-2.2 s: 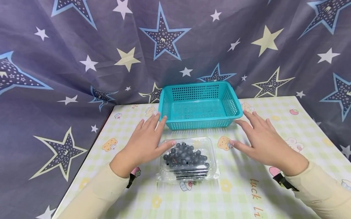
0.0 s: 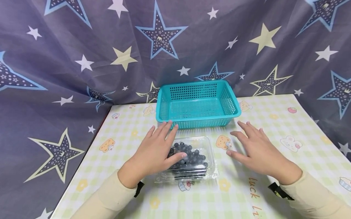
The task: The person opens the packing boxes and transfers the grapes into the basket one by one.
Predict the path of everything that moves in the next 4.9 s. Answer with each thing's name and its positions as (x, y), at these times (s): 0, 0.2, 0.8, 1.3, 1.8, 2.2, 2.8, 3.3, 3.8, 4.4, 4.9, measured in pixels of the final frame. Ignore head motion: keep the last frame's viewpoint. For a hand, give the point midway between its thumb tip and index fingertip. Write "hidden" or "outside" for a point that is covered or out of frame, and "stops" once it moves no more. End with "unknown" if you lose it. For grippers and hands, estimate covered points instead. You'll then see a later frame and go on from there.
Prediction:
right hand: (223, 142) (222, 143) (219, 147) (218, 152) (215, 156) (214, 159) (213, 162) (213, 164) (213, 169) (214, 173) (215, 174)

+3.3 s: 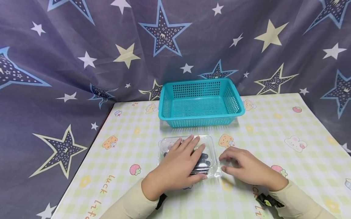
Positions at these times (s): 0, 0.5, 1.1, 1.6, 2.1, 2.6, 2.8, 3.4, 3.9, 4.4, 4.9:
left hand: (200, 159) (202, 164) (203, 166) (205, 167) (208, 168) (209, 169) (209, 169) (210, 169) (209, 168) (209, 165) (208, 165)
right hand: (215, 163) (215, 168) (216, 172) (217, 173) (217, 174) (217, 175) (217, 175) (218, 175) (216, 174) stops

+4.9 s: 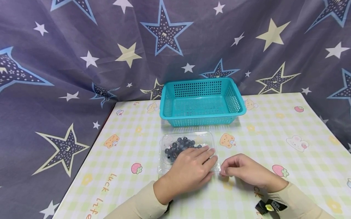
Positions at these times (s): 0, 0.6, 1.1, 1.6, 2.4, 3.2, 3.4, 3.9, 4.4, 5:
left hand: (210, 163) (208, 162) (204, 162) (199, 161) (194, 162) (186, 162) (181, 163) (175, 164) (171, 166) (168, 167)

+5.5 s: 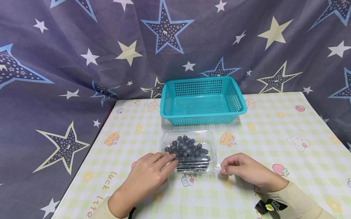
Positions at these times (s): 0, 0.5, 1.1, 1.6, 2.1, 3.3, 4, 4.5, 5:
left hand: (169, 165) (169, 164) (170, 164) (170, 164) (170, 162) (166, 156) (165, 150) (164, 146) (162, 138)

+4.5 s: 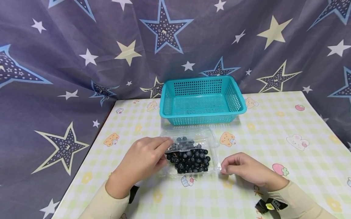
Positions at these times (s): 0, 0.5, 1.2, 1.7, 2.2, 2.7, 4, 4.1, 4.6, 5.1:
clear plastic clamshell box: (188, 151) (188, 151) (188, 149) (188, 147) (188, 145) stops
left hand: (164, 146) (162, 138) (161, 128) (158, 121) (156, 115) (155, 111) stops
right hand: (218, 171) (218, 171) (217, 171) (218, 171) (217, 171) (217, 171) (218, 168) (218, 167) (217, 153) (208, 146)

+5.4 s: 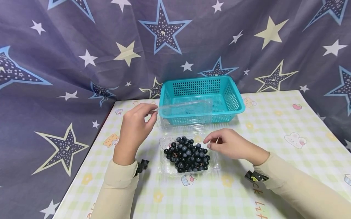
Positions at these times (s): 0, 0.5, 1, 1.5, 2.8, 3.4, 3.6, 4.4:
right hand: (201, 144) (193, 142) (183, 142) (175, 139) (176, 143) (182, 140) (181, 140) (186, 139)

